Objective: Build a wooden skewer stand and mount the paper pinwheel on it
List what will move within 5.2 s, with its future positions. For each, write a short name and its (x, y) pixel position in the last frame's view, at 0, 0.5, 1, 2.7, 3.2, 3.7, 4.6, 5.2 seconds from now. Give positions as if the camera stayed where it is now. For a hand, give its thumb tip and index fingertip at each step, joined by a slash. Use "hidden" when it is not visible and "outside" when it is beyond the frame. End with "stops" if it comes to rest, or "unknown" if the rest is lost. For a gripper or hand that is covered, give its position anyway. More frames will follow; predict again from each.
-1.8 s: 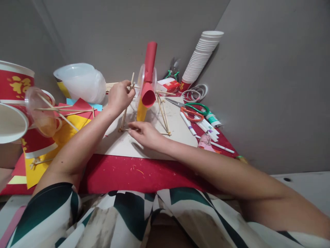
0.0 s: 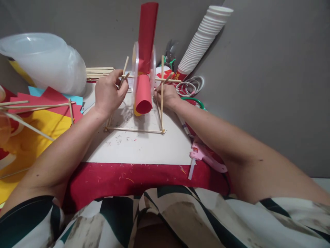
red and yellow paper pinwheel on a wooden skewer stand: (143, 86) (147, 88) (144, 88) (150, 94) hidden hidden (156, 93) (156, 87)
left hand: (124, 80)/(127, 79) (129, 88)/(126, 72) (163, 137)/(165, 124) (165, 133)/(163, 120) (148, 141)/(149, 134) (104, 94)/(107, 88) (118, 95)/(118, 95) (118, 109)/(115, 106)

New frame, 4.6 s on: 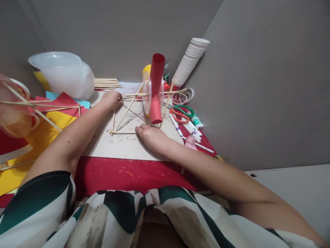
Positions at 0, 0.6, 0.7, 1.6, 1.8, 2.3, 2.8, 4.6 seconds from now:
left hand: (121, 101)/(121, 102) (121, 112)/(118, 110) (122, 115)/(120, 113) (116, 121)/(120, 122) stops
right hand: (143, 133)/(138, 133) (165, 128)/(161, 131) (167, 129)/(162, 131) (152, 133)/(155, 134) (152, 135)/(155, 137) (153, 137)/(156, 139) (153, 135)/(155, 137) (156, 135)/(160, 138)

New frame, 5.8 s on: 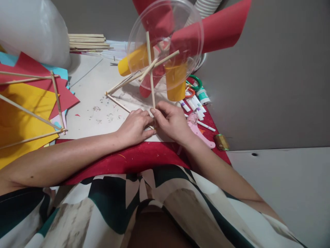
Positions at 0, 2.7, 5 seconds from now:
red and yellow paper pinwheel on a wooden skewer stand: (157, 63) (167, 57) (164, 55)
left hand: (155, 131)/(151, 128) (154, 74)/(141, 19) (161, 75)/(159, 61)

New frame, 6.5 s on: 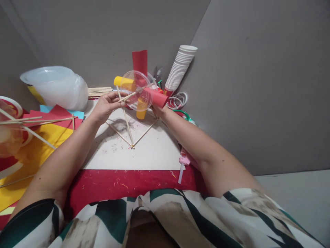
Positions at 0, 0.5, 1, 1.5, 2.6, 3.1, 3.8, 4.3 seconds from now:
white marker with purple band: hidden hidden hidden hidden (175, 130) (171, 126) (184, 135) (162, 147)
white marker cap: hidden hidden hidden hidden (183, 138) (183, 144) (182, 159) (171, 168)
left hand: (128, 105)/(127, 96) (125, 106)/(126, 97) (125, 109)/(128, 97) (113, 111)/(120, 92) (157, 169)/(163, 172) (167, 175)/(159, 176) (160, 147)/(161, 139) (162, 134)/(161, 131)

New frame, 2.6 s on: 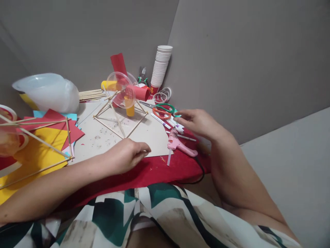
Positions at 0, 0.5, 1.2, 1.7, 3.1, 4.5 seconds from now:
white marker with purple band: (160, 121) (158, 118) (159, 118) (144, 131) (144, 123) (152, 135)
white marker cap: (168, 127) (166, 130) (161, 138) (154, 148) (162, 126) (163, 126)
left hand: (144, 152)/(150, 155) (155, 158)/(149, 162) (145, 133)/(146, 128) (142, 120)/(144, 120) (143, 119)/(140, 121) (157, 136)/(152, 146)
right hand: (175, 119)/(173, 117) (162, 123)/(163, 124) (157, 121)/(158, 124) (145, 132)/(140, 141) (159, 123)/(157, 124) (158, 123)/(154, 133)

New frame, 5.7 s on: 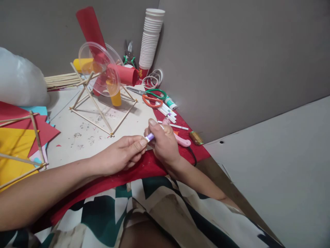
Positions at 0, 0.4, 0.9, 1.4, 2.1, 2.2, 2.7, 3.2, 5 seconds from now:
white marker with purple band: (146, 141) (142, 139) (139, 137) (129, 124) (130, 123) (130, 123) (130, 122) (129, 123) (165, 136)
white marker cap: (160, 127) (177, 118) (169, 122) (160, 122) (159, 123) (159, 124) (156, 125) (157, 130) (182, 159)
left hand: (151, 139)/(137, 154) (146, 142)/(143, 158) (145, 140)/(147, 145) (129, 123)/(132, 122) (131, 123)/(133, 119) (131, 123)/(133, 119) (130, 121)/(133, 121) (129, 121)/(131, 124) (141, 138)/(139, 144)
right hand: (149, 119)/(154, 140) (185, 97)/(178, 124) (173, 107)/(166, 130) (166, 113)/(152, 126) (164, 115)/(148, 128) (163, 115)/(149, 128) (158, 122)/(148, 135) (153, 128)/(146, 137) (160, 137)/(151, 127)

